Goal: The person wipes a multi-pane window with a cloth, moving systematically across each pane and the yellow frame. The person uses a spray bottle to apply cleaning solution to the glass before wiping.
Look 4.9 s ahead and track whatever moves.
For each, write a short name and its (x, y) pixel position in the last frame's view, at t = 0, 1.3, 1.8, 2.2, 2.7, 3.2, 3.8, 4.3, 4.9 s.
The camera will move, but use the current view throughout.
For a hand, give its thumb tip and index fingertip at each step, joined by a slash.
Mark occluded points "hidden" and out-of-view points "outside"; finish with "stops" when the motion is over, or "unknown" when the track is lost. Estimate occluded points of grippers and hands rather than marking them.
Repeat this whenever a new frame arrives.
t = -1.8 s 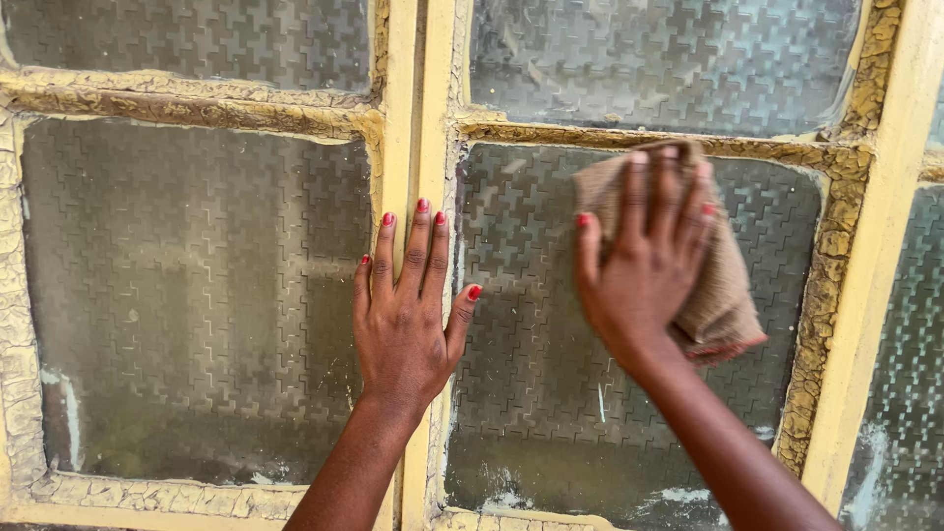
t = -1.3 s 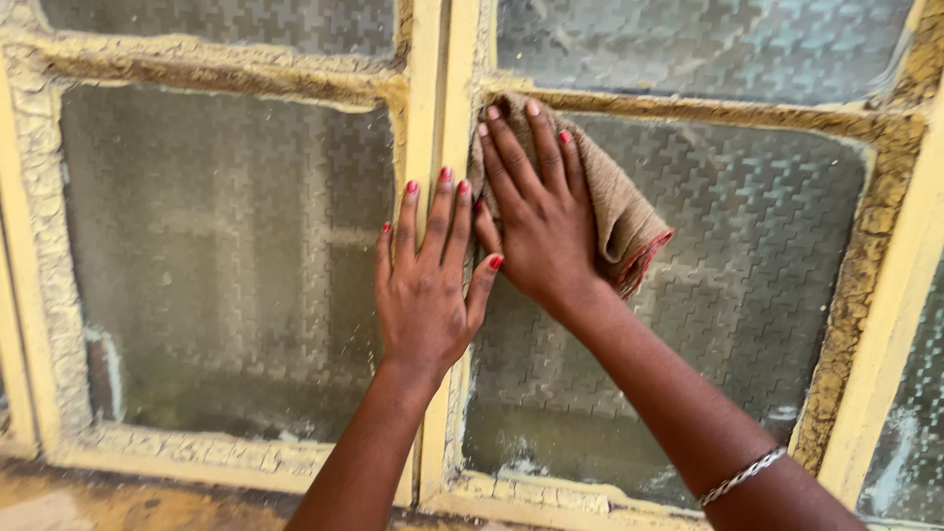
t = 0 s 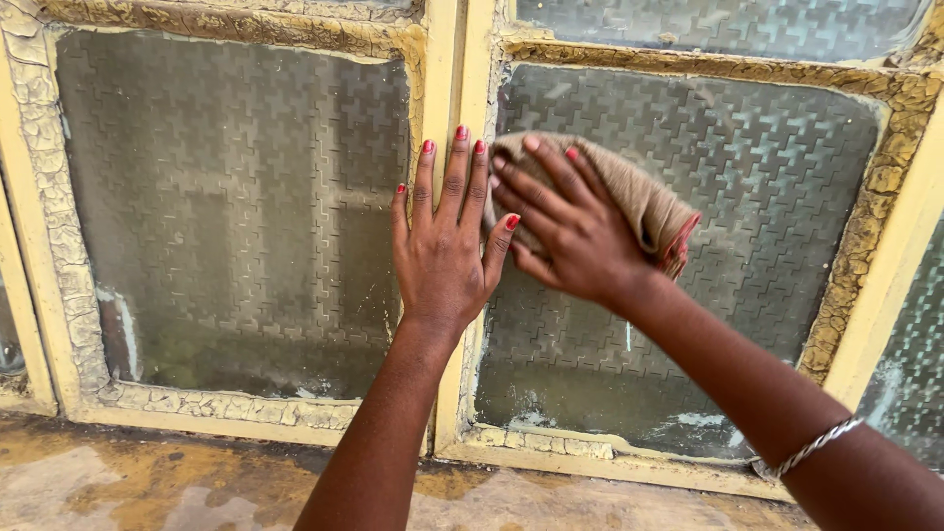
brown cleaning cloth: (597, 207) (574, 414) (705, 426) (578, 397) (717, 187) (806, 322) (756, 203) (564, 168) (812, 216)
left hand: (511, 216)/(481, 145) (461, 308)/(460, 256) (467, 310)/(466, 256) (466, 310)/(468, 256) (464, 310)/(467, 255) (469, 309)/(462, 256) (545, 167)/(490, 71) (536, 167)/(484, 76) (536, 174)/(482, 81)
right hand: (507, 242)/(495, 181) (541, 472)/(502, 425) (668, 486)/(619, 442) (537, 450)/(494, 411) (629, 207)/(631, 144) (736, 299)/(774, 244) (682, 164)/(743, 103) (488, 164)/(508, 92) (759, 168)/(835, 116)

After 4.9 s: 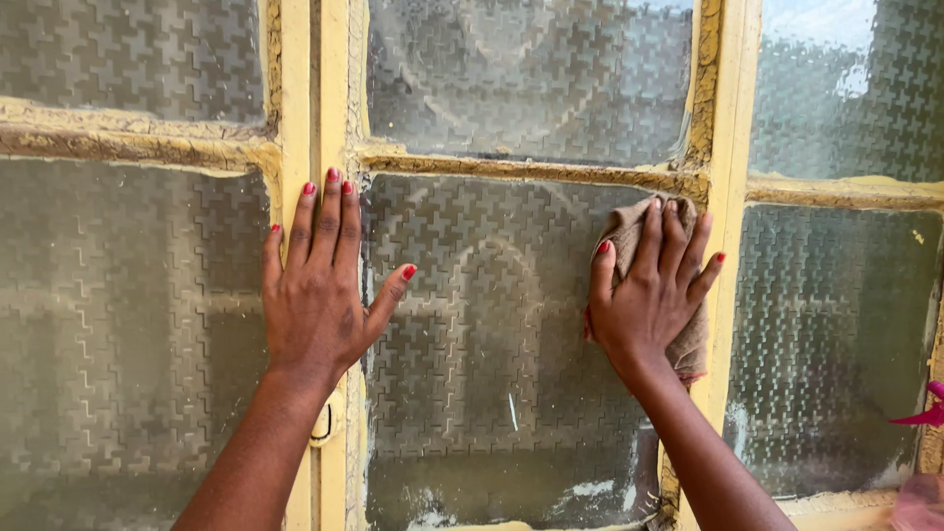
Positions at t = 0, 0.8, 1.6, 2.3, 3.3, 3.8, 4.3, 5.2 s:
brown cleaning cloth: (652, 285) (651, 448) (463, 393) (573, 341) (427, 438) (240, 375) (228, 288) (232, 380)
left hand: (409, 268)/(347, 188) (414, 315)/(359, 236) (420, 314)/(356, 236) (411, 315)/(352, 240) (393, 459)/(323, 345) (273, 369)/(159, 319) (267, 302)/(258, 223) (273, 388)/(264, 316)
right hand: (605, 247)/(652, 203) (604, 431)/(635, 380) (390, 383)/(420, 326) (521, 338)/(531, 287) (402, 398)/(392, 378) (265, 290)/(225, 300) (298, 268)/(295, 200) (317, 268)/(307, 207)

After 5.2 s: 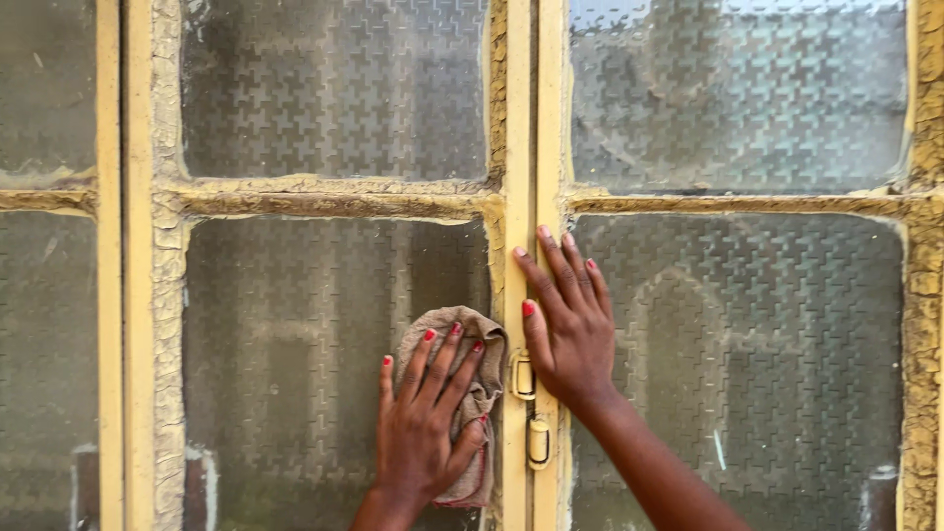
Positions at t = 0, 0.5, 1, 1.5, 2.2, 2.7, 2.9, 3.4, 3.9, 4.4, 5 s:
brown cleaning cloth: (450, 403) (455, 297) (398, 291) (283, 286) (268, 297) (464, 302) (437, 296) (221, 284) (215, 364) (300, 365) (462, 315)
left hand: (482, 411)/(474, 345) (483, 308)/(476, 235) (419, 308)/(419, 234) (315, 302)/(305, 229) (311, 287)/(254, 240) (499, 308)/(489, 245) (461, 302)/(456, 240) (255, 274)/(237, 219) (252, 367)/(229, 307) (347, 363)/(309, 310) (511, 323)/(475, 264)
right hand: (532, 301)/(523, 247) (531, 304)/(519, 252) (492, 273)/(517, 212) (510, 280)/(522, 222) (509, 282)/(527, 233) (516, 280)/(525, 234) (515, 281)/(526, 233) (515, 282)/(529, 234) (516, 300)/(532, 252) (509, 322)/(527, 268) (521, 327)/(529, 280)

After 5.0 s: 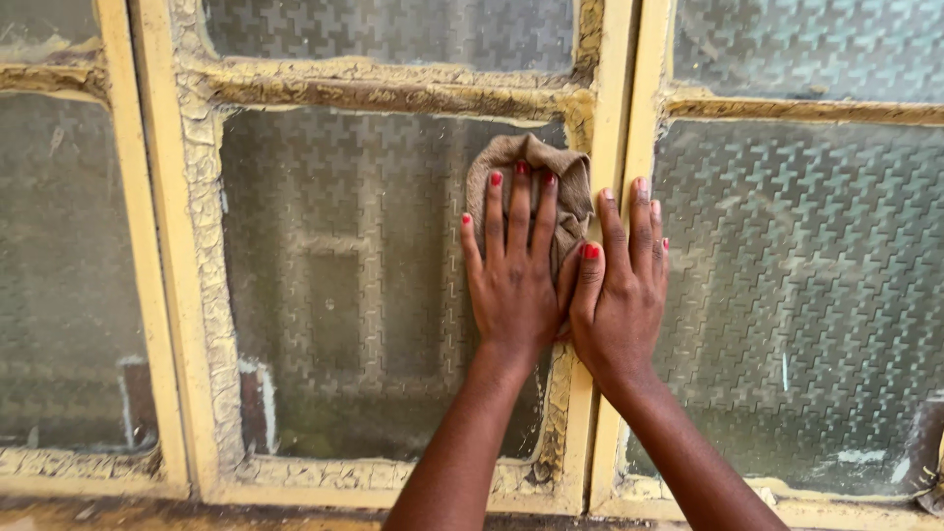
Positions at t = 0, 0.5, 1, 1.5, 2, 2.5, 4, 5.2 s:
brown cleaning cloth: (528, 233) (527, 349) (512, 385) (276, 377) (307, 379) (527, 390) (293, 388) (386, 209)
left hand: (581, 243)/(546, 177) (571, 366)/(543, 306) (544, 415)/(533, 350) (328, 394)/(296, 334) (366, 395)/(321, 336) (556, 426)/(547, 357) (337, 400)/(310, 342) (435, 202)/(386, 140)
right hand: (598, 247)/(608, 196) (596, 367)/(612, 318) (594, 371)/(619, 322) (593, 383)/(635, 336) (594, 383)/(646, 341) (598, 385)/(641, 342) (589, 393)/(636, 349) (572, 212)/(601, 148)

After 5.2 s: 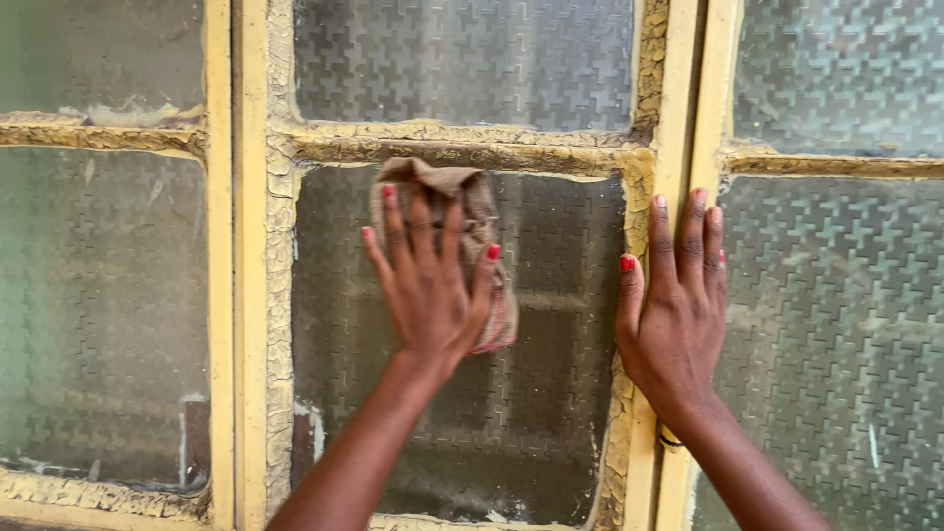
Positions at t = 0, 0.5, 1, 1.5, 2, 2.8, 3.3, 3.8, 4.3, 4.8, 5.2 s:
brown cleaning cloth: (445, 254) (590, 257) (507, 247) (350, 244) (490, 242) (564, 373) (510, 252) (343, 278) (501, 265) (496, 306) (371, 298)
left hand: (492, 249)/(449, 190) (635, 267)/(617, 199) (551, 257)/(519, 185) (396, 240)/(352, 182) (545, 237)/(495, 177) (604, 391)/(593, 329) (551, 255)/(527, 196) (386, 268)/(350, 214) (547, 264)/(513, 213) (536, 320)/(516, 256) (412, 309)/(384, 243)
right hand: (635, 262)/(665, 199) (651, 255)/(673, 200) (653, 258)/(676, 201) (655, 263)/(677, 209) (649, 260)/(676, 206) (652, 304)/(666, 252) (656, 311)/(668, 258) (652, 317)/(668, 267) (652, 315)/(676, 261) (643, 322)/(670, 263) (644, 323)/(673, 267)

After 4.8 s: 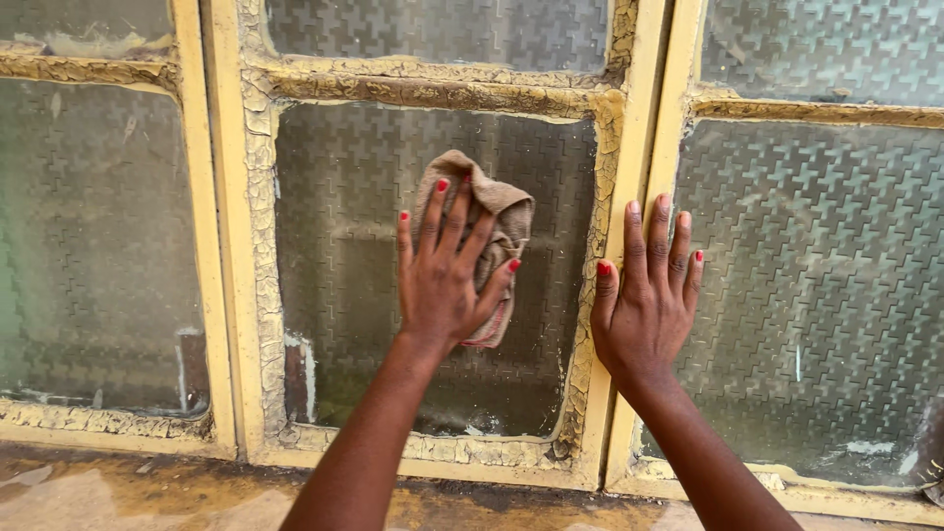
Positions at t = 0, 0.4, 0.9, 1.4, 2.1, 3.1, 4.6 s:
brown cleaning cloth: (472, 248) (352, 240) (337, 256) (540, 229) (350, 223) (368, 324) (650, 165)
left hand: (510, 261)/(492, 200) (392, 251)/(363, 187) (385, 251)/(345, 178) (582, 236)/(594, 175) (395, 223)/(377, 152) (387, 303)/(370, 256) (571, 136)/(559, 52)
right hand: (607, 261)/(635, 205) (608, 262)/(638, 210) (606, 260)/(628, 211) (609, 261)/(631, 213) (617, 263)/(635, 215) (592, 276)/(626, 223) (616, 161)/(641, 84)

